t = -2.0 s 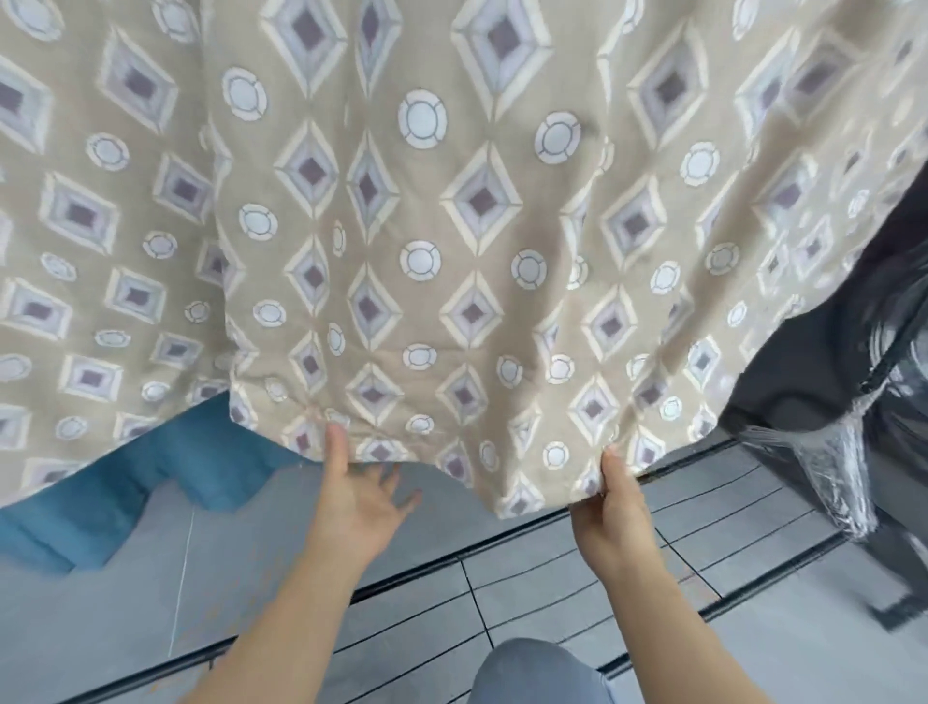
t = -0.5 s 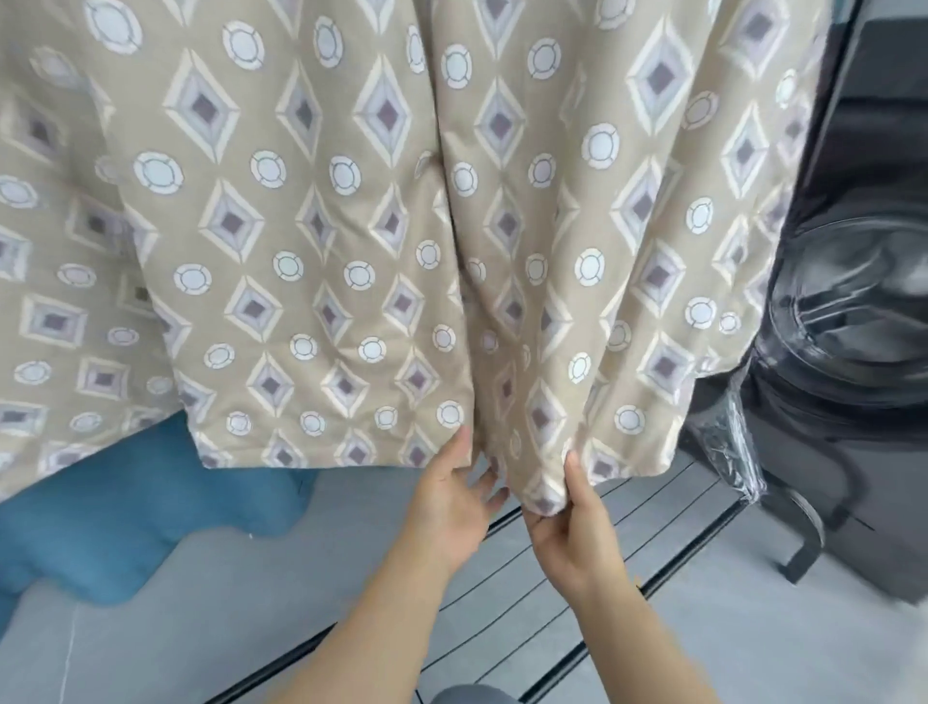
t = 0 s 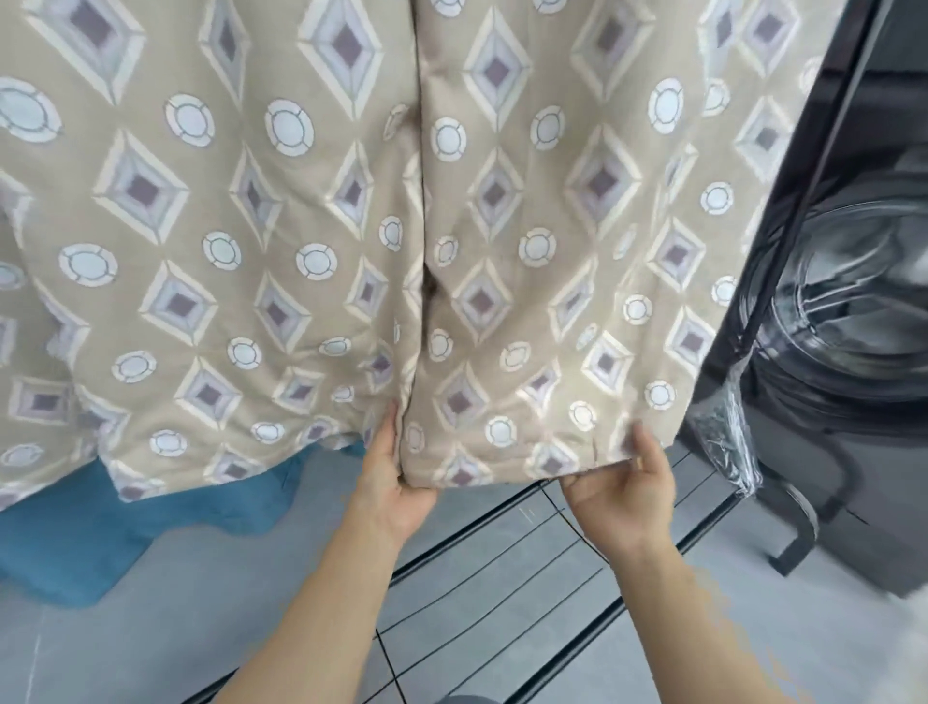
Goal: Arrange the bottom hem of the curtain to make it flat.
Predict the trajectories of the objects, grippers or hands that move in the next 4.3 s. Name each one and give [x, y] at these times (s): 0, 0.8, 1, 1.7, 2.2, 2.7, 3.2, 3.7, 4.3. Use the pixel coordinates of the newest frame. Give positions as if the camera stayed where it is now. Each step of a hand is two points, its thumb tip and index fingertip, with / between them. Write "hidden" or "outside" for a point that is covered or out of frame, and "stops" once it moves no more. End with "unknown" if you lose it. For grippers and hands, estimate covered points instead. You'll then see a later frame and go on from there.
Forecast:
beige diamond-patterned curtain: [392, 232] [393, 88] [336, 29] outside outside [263, 0] [305, 51] [393, 105] [446, 170]
left hand: [400, 394]/[437, 382] [417, 294]/[430, 284] [338, 250]/[349, 246] [175, 249]/[172, 243] [164, 253]/[193, 276] [235, 317]/[241, 308] [327, 362]/[335, 339] [425, 419]/[428, 426] [513, 454]/[510, 467]
right hand: [640, 411]/[601, 380] [906, 289]/[849, 252] [750, 258]/[693, 265] [764, 237]/[688, 231] [463, 283]/[409, 325] [627, 259]/[541, 231] [675, 332]/[633, 313] [711, 400]/[671, 381] [726, 437]/[672, 410]

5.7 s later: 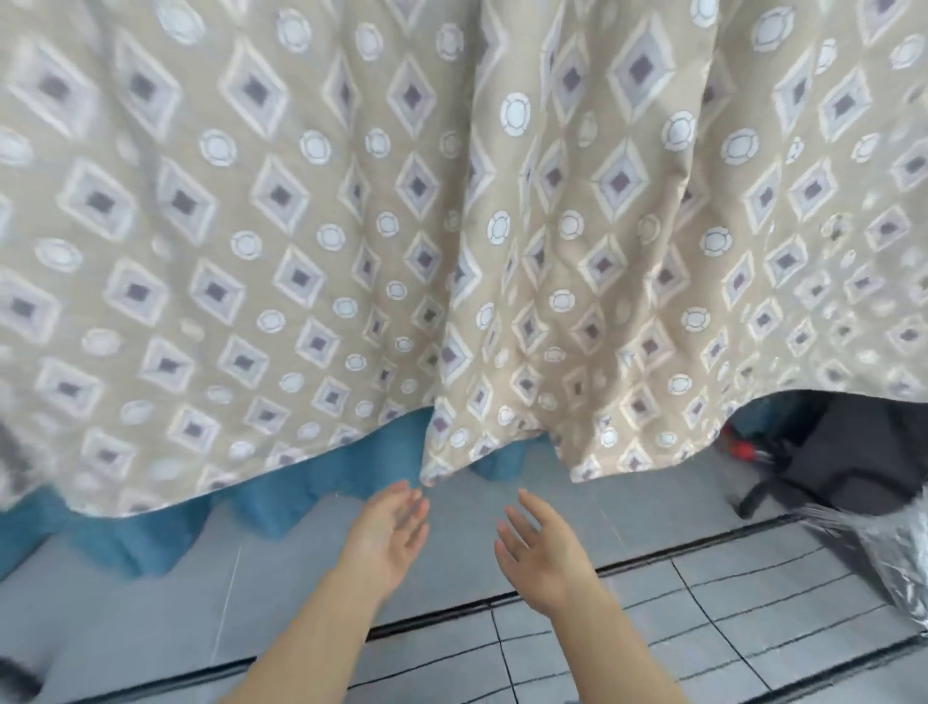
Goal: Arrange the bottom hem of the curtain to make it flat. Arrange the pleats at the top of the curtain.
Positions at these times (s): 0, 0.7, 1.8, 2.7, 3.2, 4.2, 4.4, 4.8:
beige diamond-patterned curtain: [464, 232] [265, 214] [180, 256] [205, 256] outside stops
left hand: [415, 491]/[412, 486] [63, 453]/[95, 479] outside [210, 440]/[204, 432] [296, 104]/[298, 81] outside outside outside
right hand: [513, 496]/[508, 493] [280, 489]/[279, 492] [186, 437]/[181, 434] [269, 427]/[260, 426] [345, 142]/[335, 145] outside outside outside

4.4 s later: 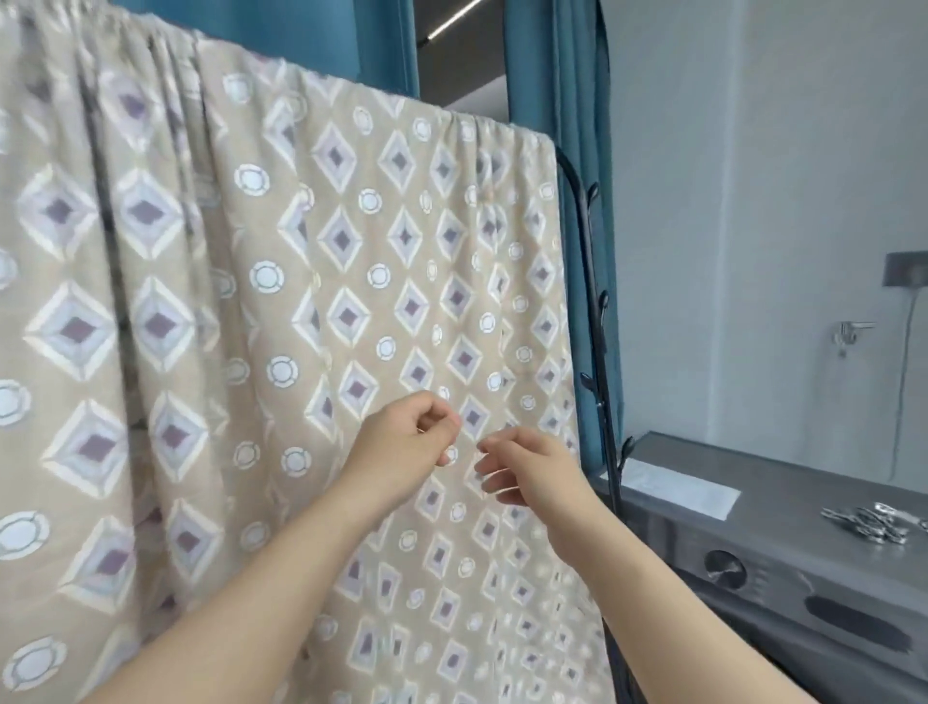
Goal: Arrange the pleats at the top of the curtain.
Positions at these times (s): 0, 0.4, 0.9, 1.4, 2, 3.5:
beige diamond-patterned curtain: [283, 370] [283, 370] [456, 259] [469, 245] [464, 240] [525, 229]
left hand: [452, 416]/[456, 428] [550, 281]/[549, 287] [492, 132]/[478, 121] [511, 117]/[484, 125] [498, 111]/[481, 131] [598, 213]/[586, 203]
right hand: [479, 442]/[470, 451] [582, 314]/[577, 318] [567, 202]/[561, 190] [558, 181]/[558, 177] [550, 122]/[540, 133] [607, 256]/[600, 269]

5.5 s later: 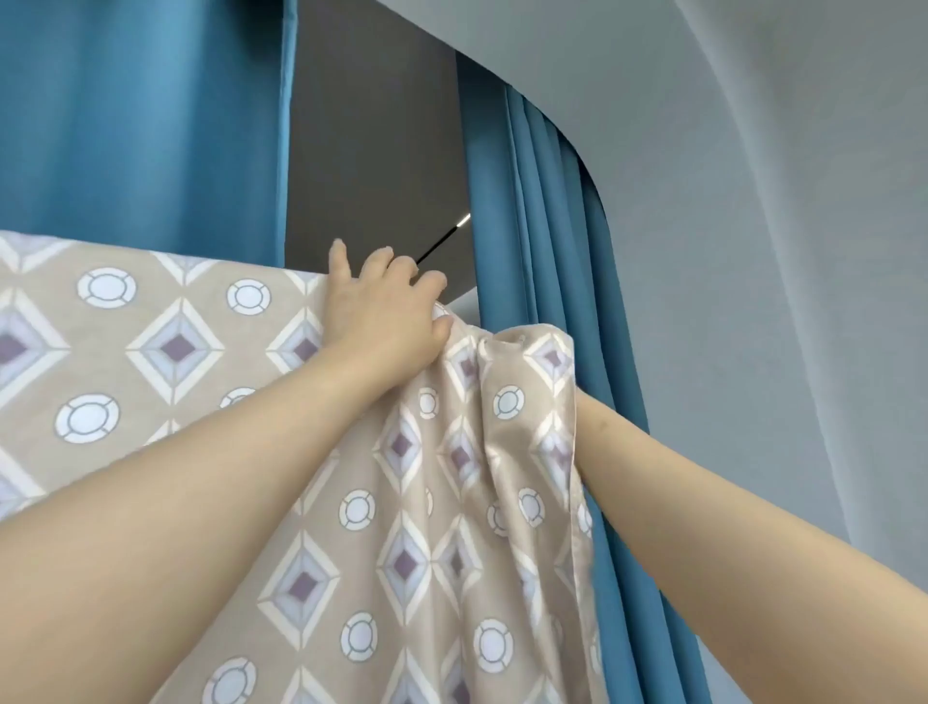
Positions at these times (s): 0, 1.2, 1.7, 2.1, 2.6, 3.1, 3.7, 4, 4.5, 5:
beige diamond-patterned curtain: [362, 494] [428, 468] [451, 497] [377, 519] [387, 596] [472, 585] [488, 525] [448, 483] [462, 486] [467, 478]
left hand: [443, 308]/[437, 284] [458, 277]/[460, 295] [494, 327]/[502, 312] [590, 543]/[543, 489] [559, 647]/[551, 631] [689, 573]/[687, 599] [690, 510]/[706, 496] [604, 424]/[632, 432] [543, 351]/[503, 352] [541, 343]/[505, 355]

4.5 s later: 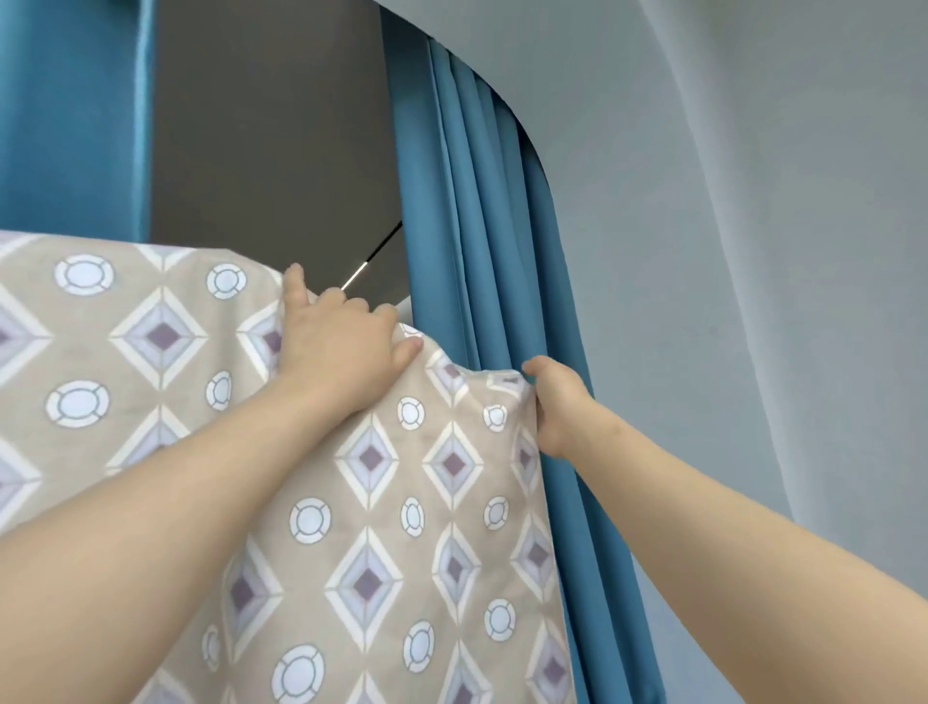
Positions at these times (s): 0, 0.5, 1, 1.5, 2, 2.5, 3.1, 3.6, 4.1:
beige diamond-patterned curtain: [326, 486] [328, 477] [323, 486] [326, 490] [350, 470] [297, 461] [352, 489] [219, 506] [182, 585]
left hand: [415, 325]/[379, 329] [414, 316]/[379, 331] [422, 314]/[392, 338] [409, 319]/[381, 339] [335, 255]/[330, 278] [311, 255]/[327, 278] [411, 279]/[422, 293] [424, 498]/[421, 491] [331, 677]/[308, 597]
right hand: [521, 371]/[509, 374] [497, 348]/[482, 365] [488, 348]/[491, 358] [437, 373]/[454, 381] [555, 345]/[560, 352] [427, 361]/[424, 377] [518, 346]/[519, 353] [499, 536]/[522, 535] outside

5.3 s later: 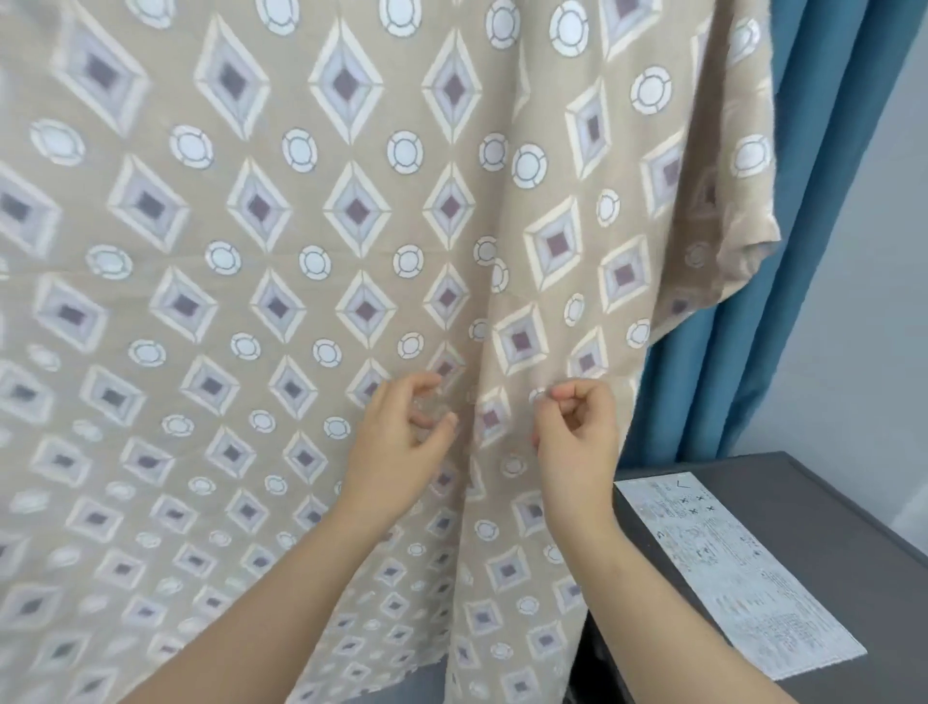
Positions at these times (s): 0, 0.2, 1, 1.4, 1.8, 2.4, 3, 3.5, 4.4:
beige diamond-patterned curtain: [348, 305] [348, 305] [348, 305] [348, 305] [348, 305] outside hidden hidden hidden
left hand: [453, 410]/[446, 377] [330, 443]/[325, 418] outside outside unknown
right hand: [542, 397]/[551, 392] [399, 441]/[402, 431] outside outside outside unknown

